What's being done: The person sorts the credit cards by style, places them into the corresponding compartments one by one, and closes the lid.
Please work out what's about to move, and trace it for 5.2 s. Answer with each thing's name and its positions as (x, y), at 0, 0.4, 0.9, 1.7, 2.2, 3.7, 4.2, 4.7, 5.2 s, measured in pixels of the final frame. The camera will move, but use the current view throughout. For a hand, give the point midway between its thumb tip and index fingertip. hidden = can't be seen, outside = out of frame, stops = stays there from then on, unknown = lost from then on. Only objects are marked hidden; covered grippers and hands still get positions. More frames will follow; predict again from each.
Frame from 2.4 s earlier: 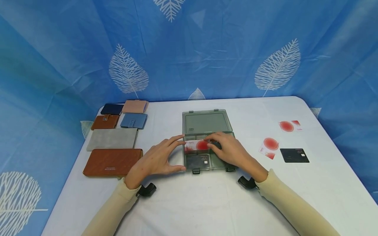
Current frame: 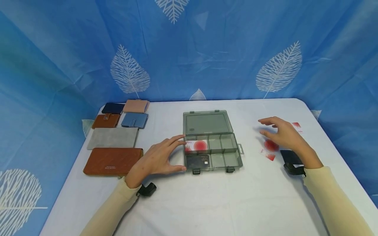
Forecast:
red and white credit card: (296, 127) (296, 127) (291, 128) (294, 128) (294, 128) (236, 122) (215, 135) (207, 145) (201, 145)
right hand: (262, 128) (280, 127) (291, 128) (303, 132) (305, 132) (245, 121) (223, 132) (215, 142) (211, 144)

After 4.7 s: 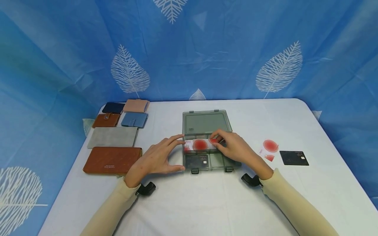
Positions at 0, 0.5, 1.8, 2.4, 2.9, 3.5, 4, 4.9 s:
red and white credit card: (205, 144) (200, 145) (196, 143) stops
red and white credit card: (269, 149) (269, 149) (269, 149) (269, 149) (269, 150) (267, 147) (268, 145) (248, 131)
right hand: (213, 142) (210, 144) (213, 146) (252, 140) (270, 148) (271, 147) (274, 146) (256, 128)

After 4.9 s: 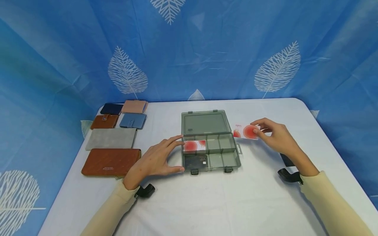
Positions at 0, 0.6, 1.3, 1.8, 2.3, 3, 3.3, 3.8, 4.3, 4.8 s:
red and white credit card: (246, 132) (225, 136) (208, 144) (203, 146) (197, 145) stops
right hand: (255, 129) (231, 132) (215, 141) (211, 144) (206, 146) (205, 150) (208, 148) (235, 139) (267, 144) (287, 150)

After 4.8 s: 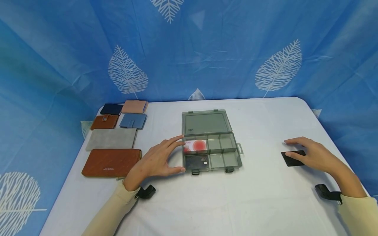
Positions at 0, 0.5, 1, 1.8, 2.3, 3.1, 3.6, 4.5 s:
black credit card: (294, 158) (296, 158) (300, 156) (285, 149) (262, 144) (213, 158) (200, 165) (195, 163)
right hand: (288, 150) (304, 159) (307, 160) (294, 148) (270, 140) (220, 150) (207, 160) (203, 163)

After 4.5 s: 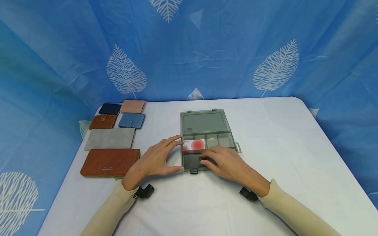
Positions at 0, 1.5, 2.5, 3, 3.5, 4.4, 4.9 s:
black credit card: (194, 161) (200, 154) stops
translucent green compartment box with lid: (207, 140) (207, 138) (209, 149) (207, 145) stops
left hand: (185, 155) (177, 116) (188, 134) (192, 158) (192, 159) (194, 161) (197, 160)
right hand: (202, 162) (233, 114) (234, 133) (229, 157) (228, 160) stops

